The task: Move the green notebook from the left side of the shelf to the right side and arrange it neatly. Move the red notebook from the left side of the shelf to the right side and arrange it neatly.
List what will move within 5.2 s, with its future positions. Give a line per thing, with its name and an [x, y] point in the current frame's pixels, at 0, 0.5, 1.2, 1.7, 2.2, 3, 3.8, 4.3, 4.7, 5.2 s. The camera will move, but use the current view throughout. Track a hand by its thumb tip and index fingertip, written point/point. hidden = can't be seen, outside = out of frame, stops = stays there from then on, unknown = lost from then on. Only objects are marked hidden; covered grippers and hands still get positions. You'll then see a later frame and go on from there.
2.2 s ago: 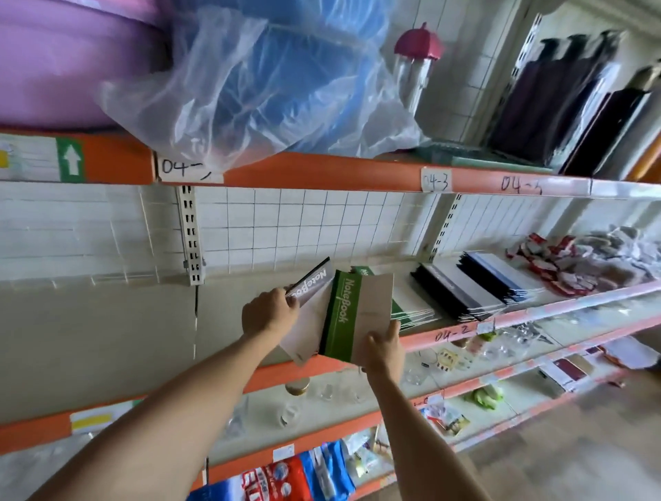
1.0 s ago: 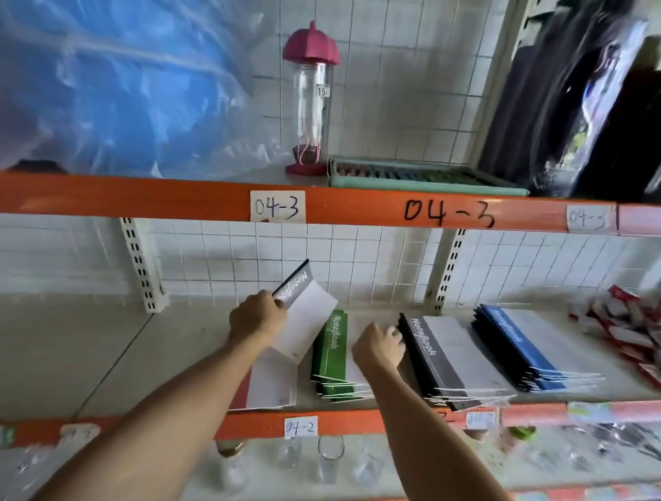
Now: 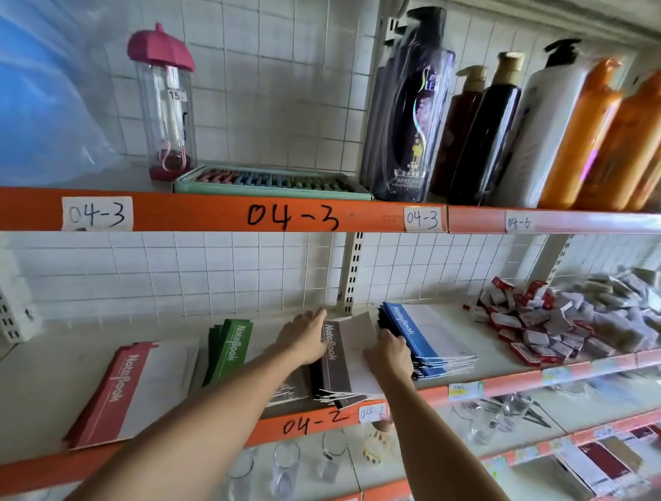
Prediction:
left hand: [325, 341]/[323, 317] [277, 348]/[275, 325] outside outside outside outside outside outside outside outside
right hand: [375, 348]/[378, 340] [307, 345]/[314, 327] outside/[11, 400] outside outside outside outside outside outside outside

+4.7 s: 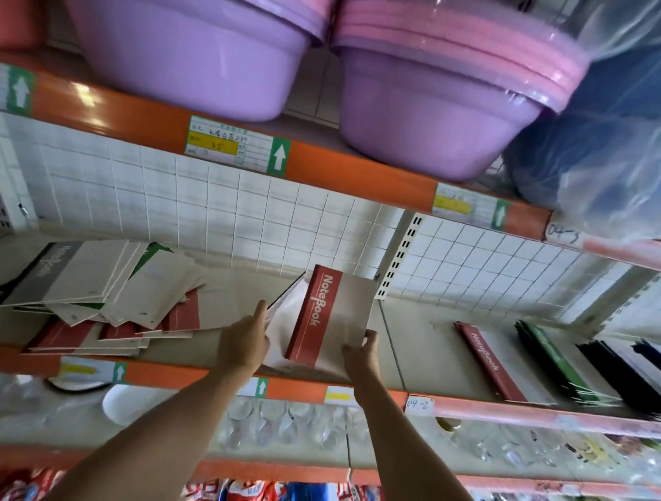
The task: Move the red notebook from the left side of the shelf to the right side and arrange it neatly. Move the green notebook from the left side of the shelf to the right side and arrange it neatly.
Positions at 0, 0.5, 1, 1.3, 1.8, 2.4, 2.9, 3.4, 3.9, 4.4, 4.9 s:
gray notebook: [286, 322] [420, 327] [477, 360] [454, 343] [465, 329] [589, 350] outside [650, 378] stops
red notebook: [330, 320] [468, 362] [525, 389] [521, 373] [502, 368] stops
left hand: [253, 339]/[258, 314] [409, 342]/[404, 335] [474, 372]/[465, 359] [448, 344]/[439, 335] [453, 325]/[448, 320] [597, 347]/[567, 336] [653, 368]/[650, 349] [652, 372]/[634, 351] [586, 362]/[572, 336] [406, 369]/[387, 352] [262, 336]/[245, 322]
right hand: [348, 352]/[354, 337] [498, 388]/[506, 378] [558, 415]/[565, 409] [548, 383]/[553, 373] [527, 372]/[535, 362] [626, 362]/[627, 362] outside outside [598, 359]/[597, 347] [424, 374]/[424, 355] [295, 336]/[297, 318]

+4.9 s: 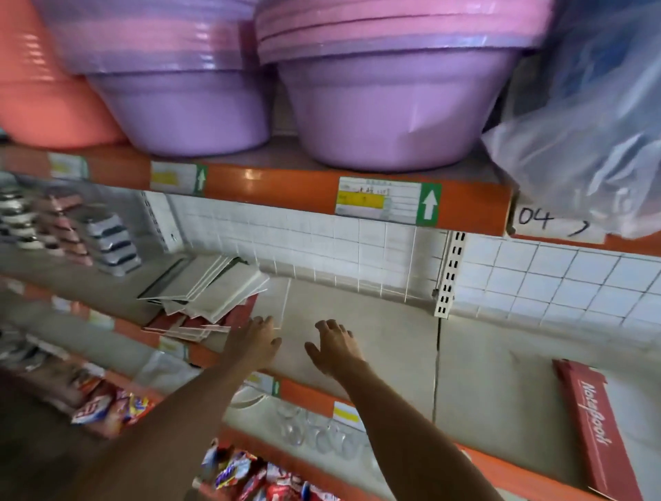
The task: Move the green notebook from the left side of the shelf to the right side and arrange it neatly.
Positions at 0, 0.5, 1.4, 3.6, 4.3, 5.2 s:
green notebook: hidden hidden [297, 307] [625, 374] outside outside
red notebook: [258, 305] [263, 301] [337, 319] outside outside [630, 435]
left hand: [279, 338]/[271, 324] [237, 310]/[229, 302] [292, 326]/[276, 322] [586, 371]/[582, 364] outside [615, 402]/[587, 377]
right hand: [307, 343]/[318, 326] [262, 323]/[271, 316] [325, 336]/[356, 341] outside outside outside

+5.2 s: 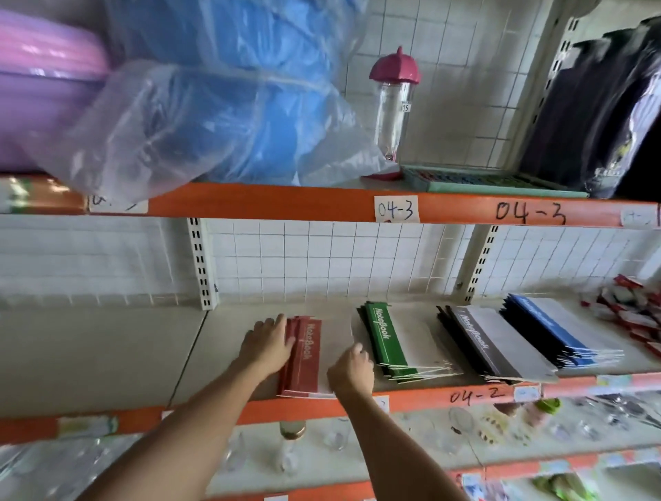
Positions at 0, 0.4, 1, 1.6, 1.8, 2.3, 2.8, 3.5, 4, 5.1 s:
green notebook: outside outside outside outside outside [64, 342] [64, 340] [56, 328] [66, 338] [250, 312]
red notebook: hidden hidden outside outside outside [96, 342] [104, 349] [108, 346] [115, 358] [312, 350]
left hand: [294, 333]/[283, 323] [263, 339]/[259, 323] [72, 344]/[67, 328] outside outside [53, 358]/[34, 346] [55, 363]/[15, 349] [17, 350]/[5, 342] [15, 364]/[20, 346] [216, 322]/[217, 314]
right hand: [342, 368]/[351, 356] [300, 364]/[311, 346] [98, 353]/[122, 329] outside outside/[7, 364] [90, 362]/[128, 350] [90, 367]/[136, 357] [121, 352]/[123, 357] [117, 365]/[126, 359] [327, 368]/[334, 355]

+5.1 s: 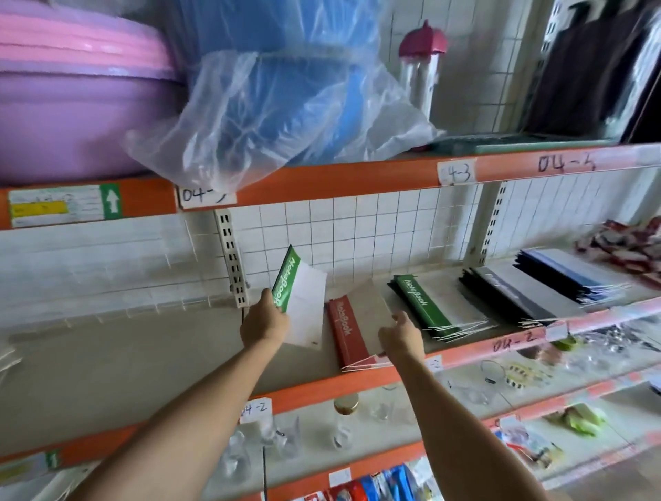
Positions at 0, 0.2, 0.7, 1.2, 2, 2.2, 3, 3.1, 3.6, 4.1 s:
green notebook: [301, 297] [305, 297] [369, 297] [433, 302] [443, 301] stops
red notebook: outside outside outside outside outside outside outside outside outside [30, 397]
left hand: [274, 311]/[272, 303] [280, 306]/[278, 300] [346, 303]/[336, 292] [397, 302]/[394, 291] [384, 308]/[370, 291] [329, 320]/[318, 305] [85, 383]/[69, 377] [59, 388]/[38, 390] outside outside
right hand: [389, 335]/[390, 323] [393, 340]/[395, 332] [373, 318]/[383, 318] [466, 306]/[465, 295] [399, 303]/[400, 287] [345, 317]/[349, 299] [119, 383]/[132, 355] [95, 386]/[109, 359] outside [28, 404]/[50, 380]

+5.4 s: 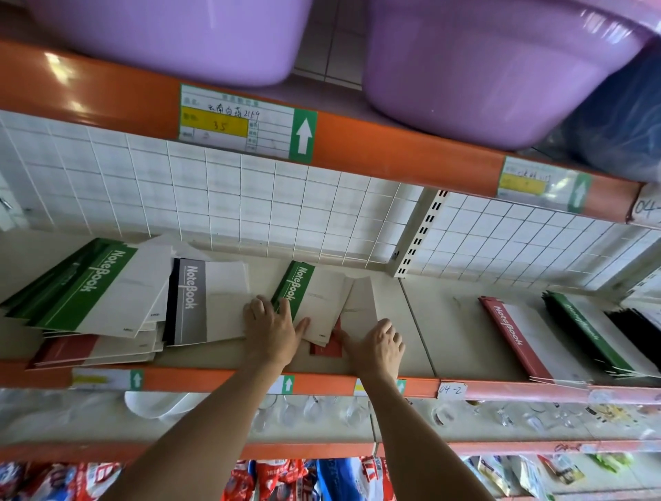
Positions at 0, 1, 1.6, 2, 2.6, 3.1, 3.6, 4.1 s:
green notebook: [310, 300] [313, 293] [330, 297] [371, 296] [461, 306] [508, 305] [571, 304] [642, 335]
red notebook: [351, 318] [353, 316] [398, 340] [476, 322] [587, 357] [647, 370] outside outside
green notebook: hidden [336, 293] [341, 295] [360, 291] [316, 305] stops
left hand: [302, 324]/[272, 312] [272, 326]/[278, 310] [298, 322]/[298, 298] [345, 318]/[341, 301] [435, 322]/[429, 309] [491, 318]/[484, 305] [552, 312]/[541, 306] [631, 331]/[619, 316]
right hand: [335, 328]/[376, 330] [366, 321]/[377, 329] [395, 341]/[395, 337] [450, 331]/[449, 318] [546, 365]/[546, 350] [591, 353]/[584, 347] [584, 320]/[577, 337] outside

